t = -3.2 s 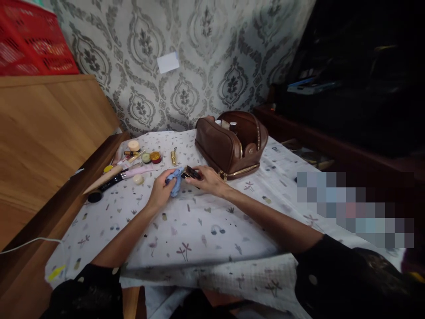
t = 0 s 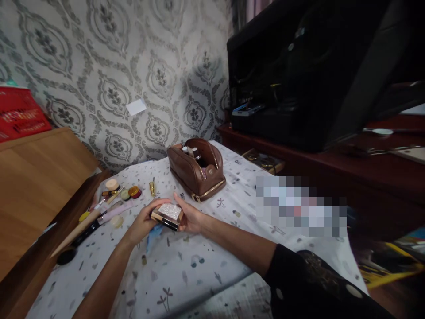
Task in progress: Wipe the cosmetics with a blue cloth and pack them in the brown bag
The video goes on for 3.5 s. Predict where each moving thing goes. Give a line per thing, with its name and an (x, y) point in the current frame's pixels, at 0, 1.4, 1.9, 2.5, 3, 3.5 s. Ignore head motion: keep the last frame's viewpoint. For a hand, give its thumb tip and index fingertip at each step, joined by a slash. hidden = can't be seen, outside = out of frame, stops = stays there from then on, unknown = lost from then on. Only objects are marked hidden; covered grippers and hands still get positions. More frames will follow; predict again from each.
blue cloth: (154, 235) (146, 213) stops
square makeup compact: (168, 214) (170, 203) (183, 185) (202, 153) hidden hidden
left hand: (166, 218)/(170, 202) (158, 193)/(160, 191) (186, 164)/(187, 153) (208, 181)/(208, 177) (203, 183)/(206, 177) (202, 183)/(206, 176)
right hand: (172, 194)/(166, 212) (174, 193)/(173, 198) (194, 175)/(187, 174) (203, 148)/(206, 150) (203, 156)/(205, 159) (204, 160)/(205, 161)

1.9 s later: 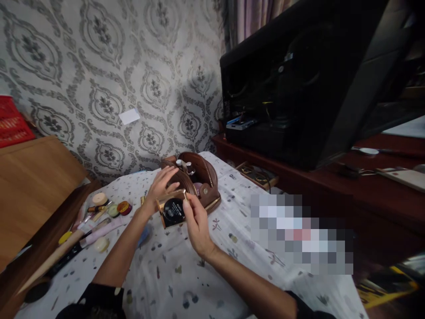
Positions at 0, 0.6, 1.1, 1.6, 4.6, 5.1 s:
square makeup compact: (173, 211) (195, 171) hidden hidden hidden hidden
left hand: (178, 182)/(179, 170) (201, 201)/(201, 196) (196, 202)/(199, 196) (195, 203)/(199, 195) (201, 195)/(201, 195) (199, 191)/(198, 187)
right hand: (185, 200)/(178, 197) (196, 166)/(199, 167) (196, 172)/(198, 175) (197, 176)/(198, 177) (198, 177)/(197, 175) (198, 174)/(196, 173)

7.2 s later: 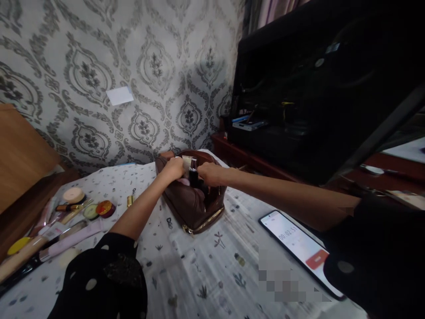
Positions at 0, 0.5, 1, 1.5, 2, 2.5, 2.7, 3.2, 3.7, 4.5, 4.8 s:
left hand: (185, 172)/(186, 171) (192, 175)/(188, 171) (190, 178)/(188, 175) (189, 179)/(188, 176) (200, 184)/(196, 191) (186, 191)/(196, 184) (186, 192)/(195, 185) (183, 207)/(189, 185) (166, 228)/(173, 212) (174, 160)/(175, 162) (173, 160)/(176, 160)
right hand: (204, 181)/(200, 178) (203, 177)/(197, 175) (207, 187)/(199, 180) (209, 185)/(201, 180) (212, 186)/(212, 190) (225, 201)/(220, 205) (222, 202)/(220, 207) (208, 215)/(200, 203) (192, 221)/(192, 193) (160, 264)/(155, 255) (160, 262)/(157, 257)

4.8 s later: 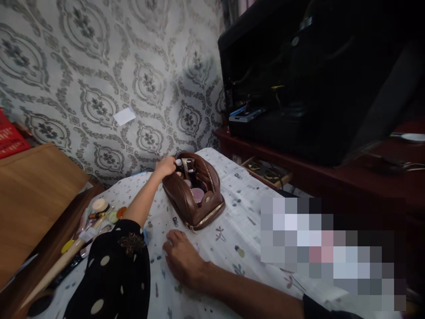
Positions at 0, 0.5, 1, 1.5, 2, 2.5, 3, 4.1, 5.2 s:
blue cloth: (129, 246) (129, 246) (129, 246) (129, 246) (144, 250) (99, 243) (92, 232) (129, 237) (154, 248)
gold lipstick: (142, 208) (142, 208) (146, 206) (152, 215) (149, 217) (149, 217) (149, 217) (150, 218) (156, 239)
long beige cosmetic tube: (56, 269) (56, 269) (56, 269) (56, 269) (56, 269) (56, 269) (64, 262) (109, 227) (109, 227)
left hand: (174, 165)/(177, 164) (144, 192)/(146, 191) (145, 211)/(151, 201) (149, 221)/(156, 209) (145, 252)/(146, 233) (91, 246)/(95, 238) (90, 232)/(90, 228) (149, 226)/(150, 218) (148, 239)/(151, 227)
right hand: (168, 256)/(166, 252) (167, 255)/(165, 253) (160, 252)/(159, 249) (166, 247)/(162, 250) (164, 249)/(161, 252) (154, 250)/(151, 251) (153, 249)/(151, 253) (156, 245)/(152, 239) (162, 241)/(158, 237)

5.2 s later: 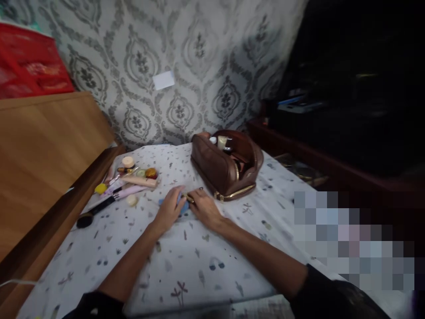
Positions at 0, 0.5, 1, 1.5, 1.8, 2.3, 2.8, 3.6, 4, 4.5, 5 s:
blue cloth: (182, 206) (183, 205) (174, 197) (190, 204) (192, 205) (192, 205) (182, 203) (187, 204) (179, 205) (182, 202) (177, 197)
gold lipstick: (189, 198) (189, 199) (182, 196) (188, 189) (188, 190) (198, 188) (194, 192) (197, 194) (194, 191) (192, 213) (185, 202)
left hand: (184, 196)/(185, 188) (186, 199)/(186, 196) (179, 183)/(176, 184) (190, 185)/(193, 186) (192, 186)/(193, 188) (196, 192)/(192, 192) (183, 186)/(183, 189) (190, 191)/(187, 191) (181, 186)/(179, 186) (180, 185)/(183, 183) (178, 184)/(179, 189)
right hand: (191, 202)/(187, 198) (188, 203)/(185, 200) (183, 204)/(181, 200) (188, 199)/(186, 192) (189, 201)/(184, 191) (189, 190)/(192, 188) (195, 185)/(194, 188) (193, 188)/(195, 189) (191, 194)/(190, 192) (186, 197)/(187, 208) (182, 206)/(189, 203)

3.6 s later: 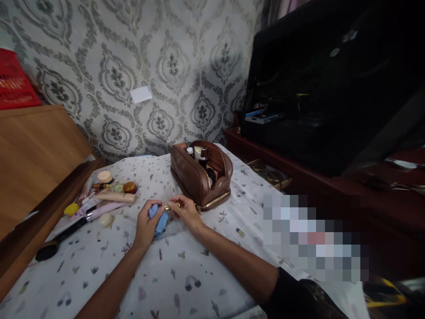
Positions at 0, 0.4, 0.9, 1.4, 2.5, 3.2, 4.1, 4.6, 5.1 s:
blue cloth: (160, 220) (152, 222) (154, 219) (150, 216) (155, 224) (151, 221) (189, 197) stops
gold lipstick: (171, 207) (166, 205) (164, 230) (158, 218) (161, 210) (166, 206) (210, 154) hidden hidden
left hand: (164, 206)/(162, 205) (154, 201)/(154, 201) (151, 201)/(158, 198) (151, 199)/(153, 204) (158, 202)/(163, 208) (154, 199)/(153, 200) (189, 180)/(200, 168) stops
right hand: (166, 202)/(170, 203) (163, 209)/(165, 206) (157, 214)/(161, 224) (154, 223)/(163, 218) (156, 219)/(161, 210) (167, 207)/(169, 204) (214, 154)/(211, 152) (203, 162)/(201, 162) (205, 166)/(201, 161)

